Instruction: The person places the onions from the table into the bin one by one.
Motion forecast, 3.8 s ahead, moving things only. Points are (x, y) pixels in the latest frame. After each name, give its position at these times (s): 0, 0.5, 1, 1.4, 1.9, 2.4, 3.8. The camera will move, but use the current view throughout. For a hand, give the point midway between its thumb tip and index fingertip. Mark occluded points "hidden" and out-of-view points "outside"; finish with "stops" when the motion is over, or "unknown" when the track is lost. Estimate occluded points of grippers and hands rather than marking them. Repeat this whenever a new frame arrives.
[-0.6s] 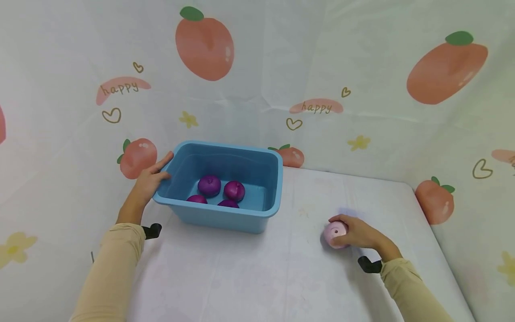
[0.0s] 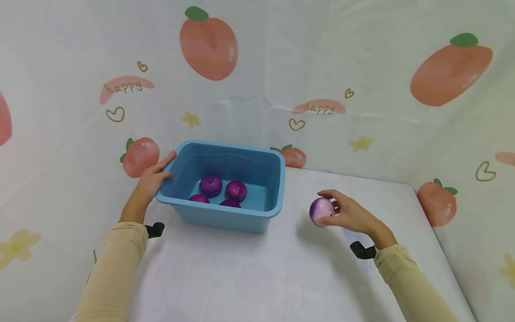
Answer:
purple and white onion: (322, 212) (294, 185) (250, 165) (224, 159) (210, 161) (216, 171) (217, 196)
right hand: (317, 209) (291, 182) (248, 161) (219, 156) (206, 159) (212, 169) (213, 164)

